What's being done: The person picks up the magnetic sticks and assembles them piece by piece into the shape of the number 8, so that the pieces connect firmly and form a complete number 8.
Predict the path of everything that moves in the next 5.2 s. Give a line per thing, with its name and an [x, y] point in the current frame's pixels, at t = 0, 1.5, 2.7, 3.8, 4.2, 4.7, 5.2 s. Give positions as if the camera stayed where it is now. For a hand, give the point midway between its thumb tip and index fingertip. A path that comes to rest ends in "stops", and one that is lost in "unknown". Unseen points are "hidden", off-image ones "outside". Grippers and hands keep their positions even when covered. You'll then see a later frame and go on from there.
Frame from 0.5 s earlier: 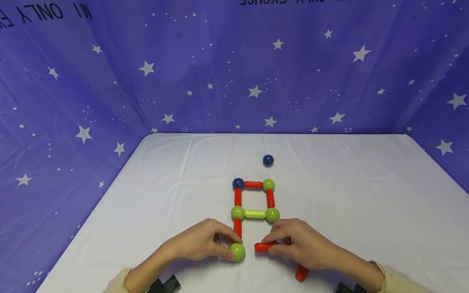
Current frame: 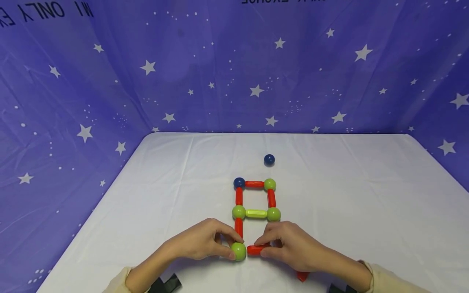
dark blue magnetic ball: [269, 160] [269, 160] [269, 160] [270, 159] [273, 160] [285, 171] [287, 200]
right hand: [254, 255] [259, 245] [269, 157] [269, 158] [272, 160] [284, 172] [286, 202]

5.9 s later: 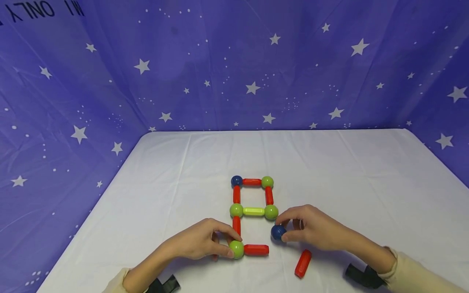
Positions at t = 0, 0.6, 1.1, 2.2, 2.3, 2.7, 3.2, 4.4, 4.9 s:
dark blue magnetic ball: [278, 233] [275, 242] [276, 247] stops
red magnetic stick: [303, 264] [303, 264] [303, 264] [303, 264] [303, 264] [303, 264] [303, 264] [299, 258] [298, 248]
right hand: [277, 234] [274, 243] [275, 248] [275, 248] [276, 247] [292, 244] [300, 258] [294, 258] [292, 249]

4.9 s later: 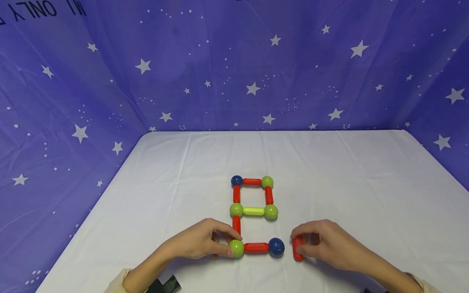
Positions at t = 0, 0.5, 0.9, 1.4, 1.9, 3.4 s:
red magnetic stick: [298, 247] [296, 247] [295, 246] [291, 243] [285, 233] [275, 229]
right hand: [292, 248] [291, 246] [291, 244] [287, 240] [280, 231] [270, 226]

